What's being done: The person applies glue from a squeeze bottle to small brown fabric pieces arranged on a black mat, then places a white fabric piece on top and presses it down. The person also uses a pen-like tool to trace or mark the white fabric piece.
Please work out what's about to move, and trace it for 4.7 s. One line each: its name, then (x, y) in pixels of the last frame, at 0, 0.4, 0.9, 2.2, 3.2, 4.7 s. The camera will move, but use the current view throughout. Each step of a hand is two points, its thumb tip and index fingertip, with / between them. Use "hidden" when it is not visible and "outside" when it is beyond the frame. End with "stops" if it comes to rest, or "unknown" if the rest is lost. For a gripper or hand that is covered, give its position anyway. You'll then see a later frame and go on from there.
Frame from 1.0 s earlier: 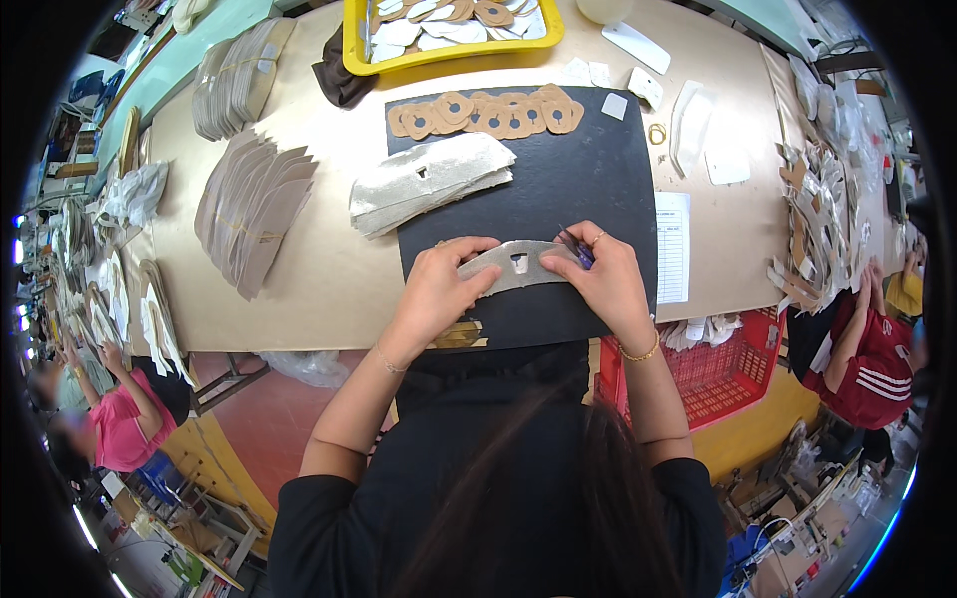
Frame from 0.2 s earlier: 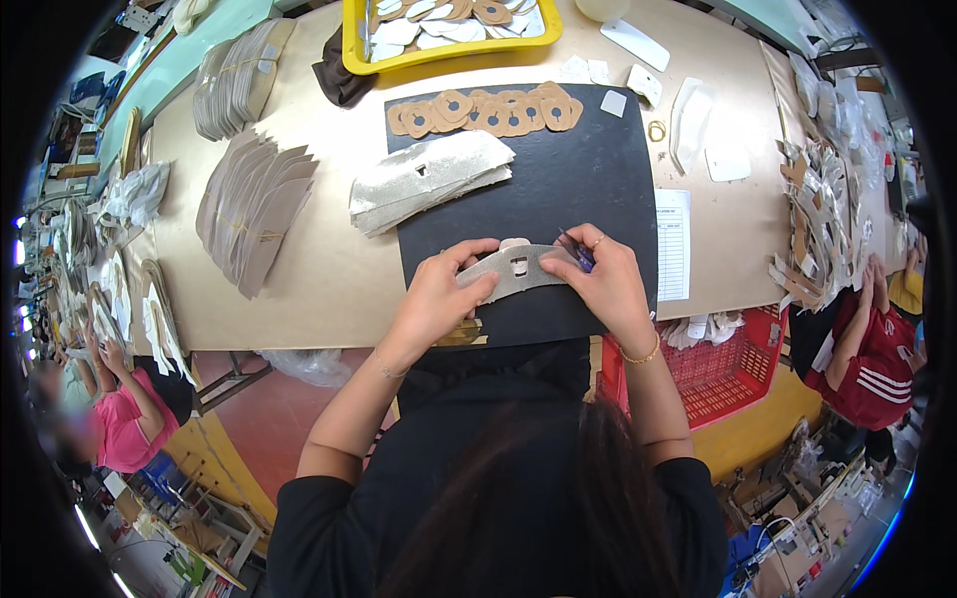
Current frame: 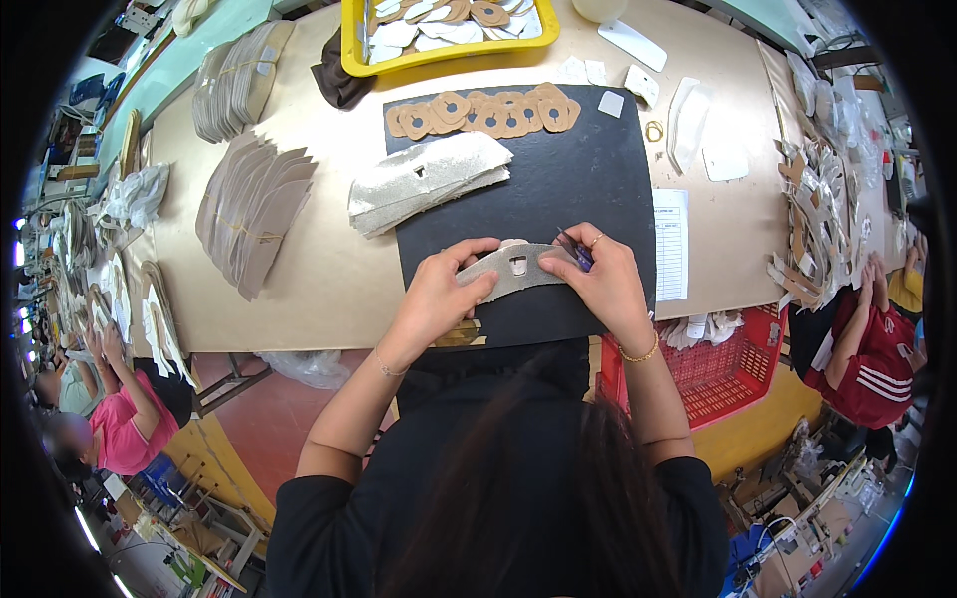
left hand: (495, 276)/(495, 248) (490, 268)/(489, 241) (488, 261)/(484, 237) (485, 261)/(482, 240) (486, 258)/(483, 237) (513, 303)/(514, 235)

